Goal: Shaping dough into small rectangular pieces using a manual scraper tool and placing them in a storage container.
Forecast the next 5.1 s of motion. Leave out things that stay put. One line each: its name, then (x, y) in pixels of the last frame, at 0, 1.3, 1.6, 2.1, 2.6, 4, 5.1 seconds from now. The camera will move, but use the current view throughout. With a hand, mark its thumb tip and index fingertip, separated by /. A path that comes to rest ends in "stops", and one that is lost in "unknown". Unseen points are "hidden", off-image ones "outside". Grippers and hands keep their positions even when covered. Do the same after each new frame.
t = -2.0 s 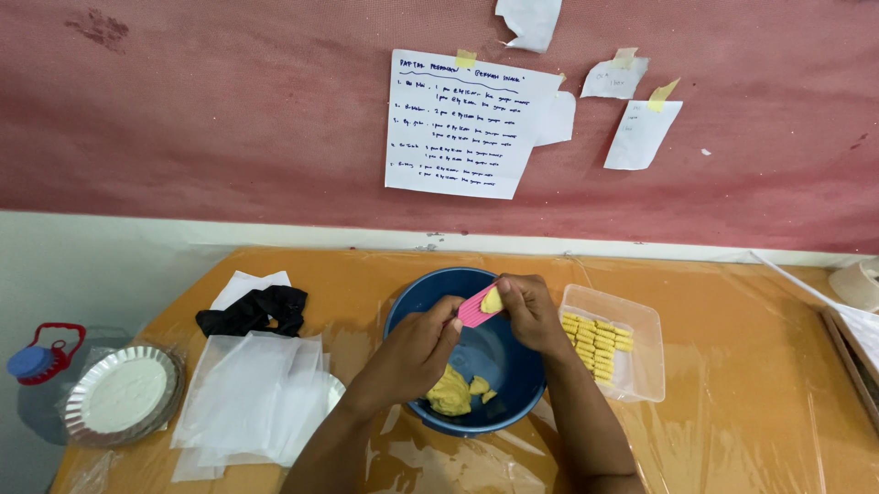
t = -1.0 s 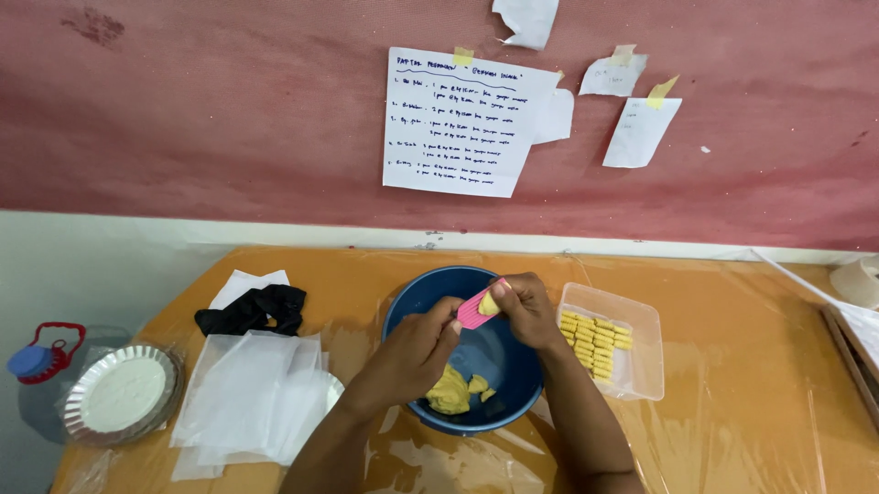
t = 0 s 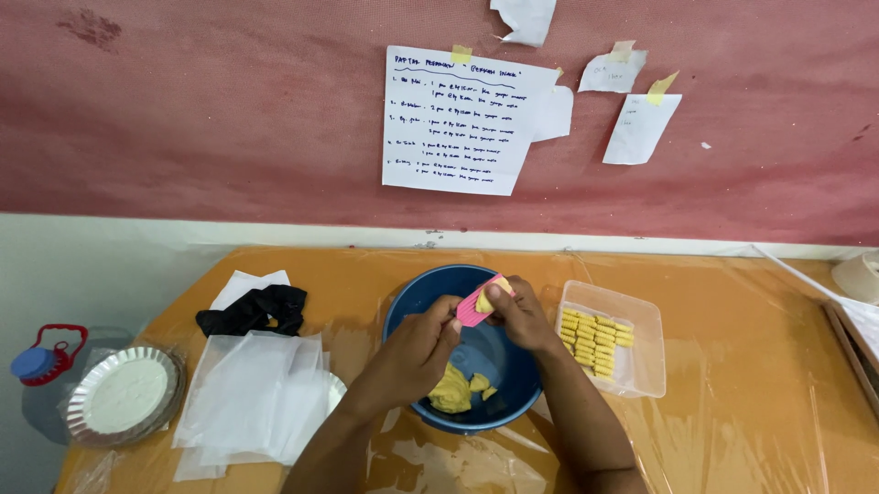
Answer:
pink ridged plastic paddle: (471, 310) (474, 310) (478, 308) (486, 299) (485, 299) (481, 287) (483, 281)
yellow dough piece: (493, 294) (493, 295) (495, 292) (506, 284) (503, 284) (496, 274) (497, 273)
left hand: (462, 320)/(473, 324) (465, 326)/(476, 312) (465, 323)/(479, 316) (462, 322)/(468, 339) (464, 323)/(456, 346) (459, 314)/(467, 318) (458, 313)/(463, 313)
right hand: (489, 288)/(486, 317) (478, 291)/(490, 317) (482, 288)/(487, 315) (497, 282)/(491, 313) (491, 278)/(477, 309) (483, 279)/(466, 283) (483, 276)/(461, 290)

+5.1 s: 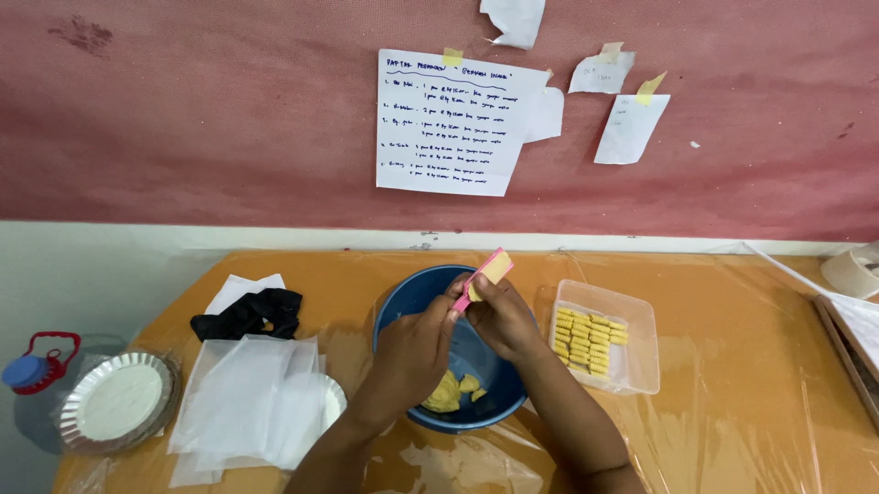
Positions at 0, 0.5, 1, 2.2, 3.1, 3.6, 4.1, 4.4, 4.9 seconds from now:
pink ridged plastic paddle: (478, 281) (478, 287) (481, 289) (425, 292) (427, 301) (435, 285) (450, 296) (451, 297) (443, 302)
yellow dough piece: (492, 273) (492, 279) (491, 282) (436, 301) (436, 313) (439, 304) (443, 310) stops
left hand: (453, 313)/(458, 314) (459, 319)/(464, 319) (456, 316)/(462, 326) (451, 298)/(446, 290) (449, 310)/(446, 298) (448, 304)/(440, 293) (454, 308)/(456, 296) (453, 313)/(455, 300) (447, 316)/(446, 306)
right hand: (478, 276)/(456, 291) (472, 287)/(455, 300) (505, 282)/(458, 295) (447, 308)/(455, 284) (447, 320)/(453, 305) (452, 309)/(461, 284) (454, 304)/(453, 302) (457, 305)/(454, 305) (463, 299)/(463, 298)

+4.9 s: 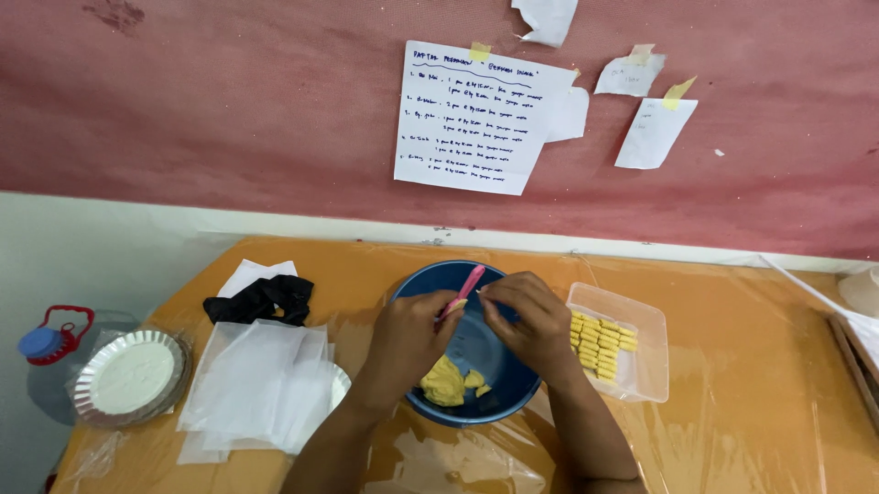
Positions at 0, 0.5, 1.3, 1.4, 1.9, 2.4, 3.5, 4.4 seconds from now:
pink ridged plastic paddle: (459, 298) (453, 286) (464, 300) (464, 304) (456, 282) (447, 282) (448, 294) (460, 289)
yellow dough piece: (453, 307) (451, 307) (452, 318) (453, 315) (458, 302) (458, 297) (462, 311) (474, 302)
left hand: (461, 312)/(461, 301) (460, 304)/(453, 285) (468, 308)/(470, 291) (467, 313)/(467, 302) (464, 297)/(457, 278) (467, 301)/(459, 273) (466, 304)/(461, 288) (448, 290)/(452, 265)
right hand: (480, 295)/(480, 294) (485, 292)/(482, 291) (468, 299)/(468, 299) (478, 293)/(479, 291) (491, 292)/(490, 290) (467, 305)/(467, 303) (468, 315)/(466, 311) (486, 308)/(484, 303)

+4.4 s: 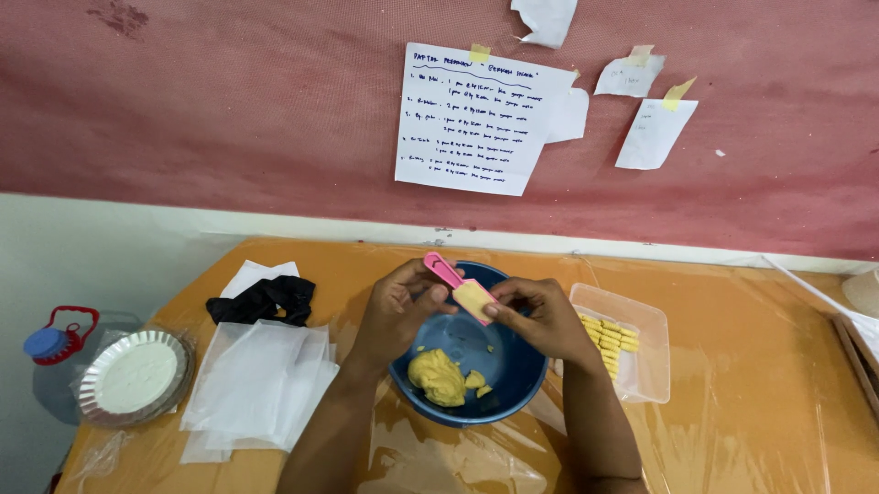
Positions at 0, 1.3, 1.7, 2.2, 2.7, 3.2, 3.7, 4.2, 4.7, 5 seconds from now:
pink ridged plastic paddle: (461, 288) (477, 277) (481, 281) (492, 286) (499, 280) stops
yellow dough piece: (475, 301) (496, 274) (499, 278) (506, 282) (513, 272) stops
left hand: (449, 288)/(453, 264) (449, 283)/(446, 273) (455, 286)/(452, 276) (468, 306)/(466, 291) (470, 296)/(476, 284) stops
right hand: (487, 307)/(485, 302) (522, 268)/(507, 288) (529, 267)/(509, 292) (536, 263)/(519, 269) (478, 285)/(553, 230) (477, 285)/(550, 219) (489, 277)/(553, 218) (497, 273)/(548, 219) (496, 276)/(553, 220) (489, 292)/(556, 218)

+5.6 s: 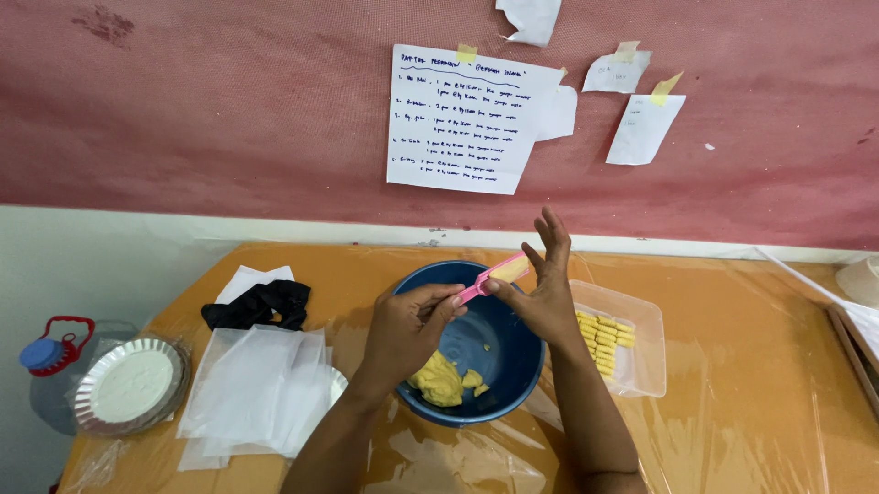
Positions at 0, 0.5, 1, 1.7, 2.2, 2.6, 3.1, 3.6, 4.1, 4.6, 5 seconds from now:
pink ridged plastic paddle: (490, 280) (484, 284) (481, 288) (470, 282) (473, 285) (475, 300) (472, 296) (480, 295) (481, 295) (480, 296) (467, 261)
yellow dough piece: (510, 270) (506, 274) (505, 277) (502, 270) (508, 269) (517, 286) (571, 268) (633, 340) hidden hidden hidden
left hand: (457, 298)/(463, 286) (453, 300)/(459, 289) (439, 301)/(454, 290) (435, 298)/(444, 286) (436, 304)/(447, 290) (430, 314)/(446, 303) (428, 309)/(440, 300) (440, 306)/(448, 298) (439, 308)/(449, 299) (438, 309)/(446, 298) (423, 275)/(427, 269)
right hand: (483, 282)/(549, 211) (494, 290)/(551, 210) (484, 291)/(535, 211) (501, 271)/(507, 270) (502, 278)/(521, 263) (512, 295)/(518, 274) (570, 272)/(567, 256) (629, 346)/(629, 337) (630, 352)/(627, 344) (627, 353)/(628, 349) (587, 314)/(580, 299)

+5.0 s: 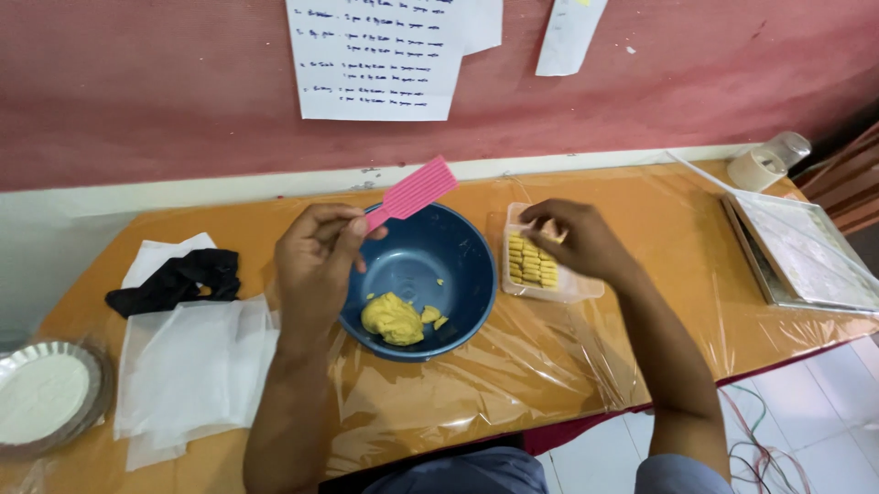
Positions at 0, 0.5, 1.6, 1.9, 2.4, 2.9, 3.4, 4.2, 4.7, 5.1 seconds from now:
pink ridged plastic paddle: (407, 196) (432, 259) (346, 242) (358, 244) (358, 238) (322, 236) (338, 233) (356, 239) (349, 237) (345, 238)
small yellow dough scrap: (430, 314) (430, 314) (428, 233) (417, 234) (411, 230) (446, 214) (429, 225) (415, 223) (407, 228) (407, 228)
left hand: (361, 218)/(364, 212) (431, 279)/(428, 250) (394, 231)/(365, 251) (414, 248)/(372, 261) (413, 233)/(376, 253) (385, 225)/(347, 247) (391, 217)/(359, 245) (403, 220)/(379, 253) (406, 234)/(370, 255) (402, 232)/(368, 254)
right hand: (530, 234)/(522, 221) (434, 241)/(418, 233) (426, 247)/(420, 210) (418, 242)/(411, 224) (414, 238)/(407, 220) (437, 223)/(444, 214) (433, 233)/(428, 219) (414, 232)/(416, 218) (416, 239)/(409, 219) (415, 234)/(420, 222)

